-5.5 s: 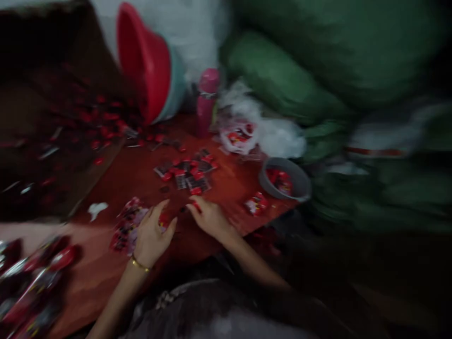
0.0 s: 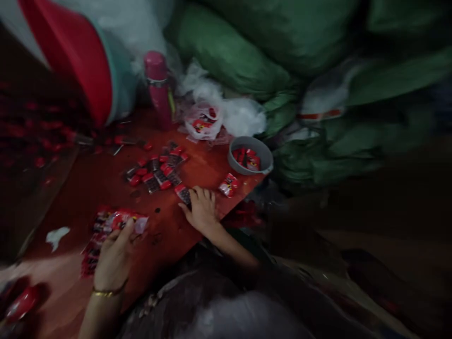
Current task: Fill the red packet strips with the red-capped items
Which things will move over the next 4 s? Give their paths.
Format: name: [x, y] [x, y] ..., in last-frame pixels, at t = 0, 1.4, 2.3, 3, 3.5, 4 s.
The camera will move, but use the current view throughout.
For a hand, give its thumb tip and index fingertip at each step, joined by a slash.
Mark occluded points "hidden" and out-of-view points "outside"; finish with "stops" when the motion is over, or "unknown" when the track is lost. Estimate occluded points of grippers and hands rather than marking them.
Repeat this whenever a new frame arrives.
red printed packet: [131, 222] [114, 239] [107, 233] [109, 233] hidden hidden
red-capped clear case of dark pieces: [182, 193] [141, 242] [136, 232] hidden hidden hidden
red-capped clear case of dark pieces: hidden hidden hidden hidden [160, 191] [169, 187]
left hand: [132, 222]/[131, 228] [105, 233]/[119, 236] [116, 232]/[127, 236] [105, 237]/[121, 232] unknown
right hand: [181, 203]/[189, 191] [148, 248]/[137, 234] [138, 241]/[134, 225] [132, 236]/[131, 223] [149, 195]/[150, 186] [171, 194]/[168, 182]

